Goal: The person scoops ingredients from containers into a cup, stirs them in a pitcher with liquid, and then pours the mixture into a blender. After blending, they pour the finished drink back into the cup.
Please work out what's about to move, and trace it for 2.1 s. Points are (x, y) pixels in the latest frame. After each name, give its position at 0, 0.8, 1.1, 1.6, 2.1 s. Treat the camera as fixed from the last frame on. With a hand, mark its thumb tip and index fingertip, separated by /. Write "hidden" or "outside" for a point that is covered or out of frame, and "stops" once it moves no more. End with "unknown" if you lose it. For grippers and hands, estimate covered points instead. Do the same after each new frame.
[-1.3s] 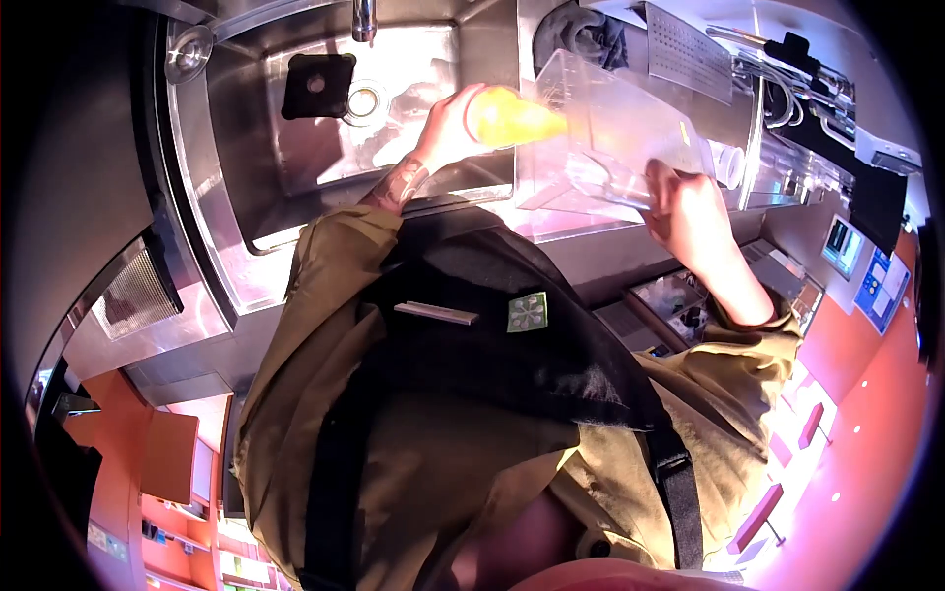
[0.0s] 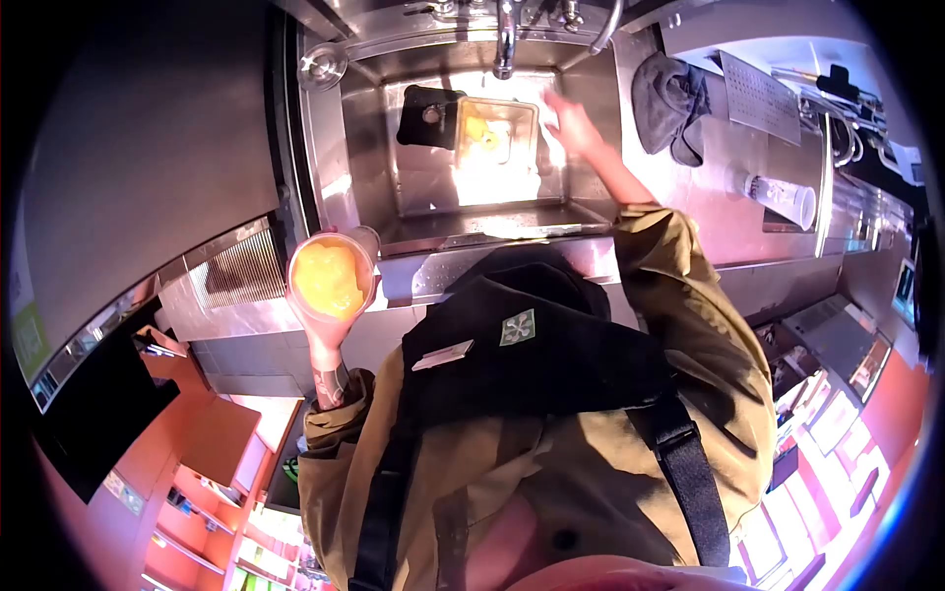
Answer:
clear plastic cup of orange drink: (334, 273) (634, 330) (665, 469) (580, 556) hidden
left hand: (378, 283)/(327, 235) (606, 352)/(639, 303) (645, 471)/(689, 450) (608, 492)/(632, 486) (663, 445)/(680, 433)
right hand: (541, 120)/(538, 90) (609, 393)/(677, 336) (652, 479)/(677, 472) (583, 554)/(578, 559) (558, 546)/(553, 553)

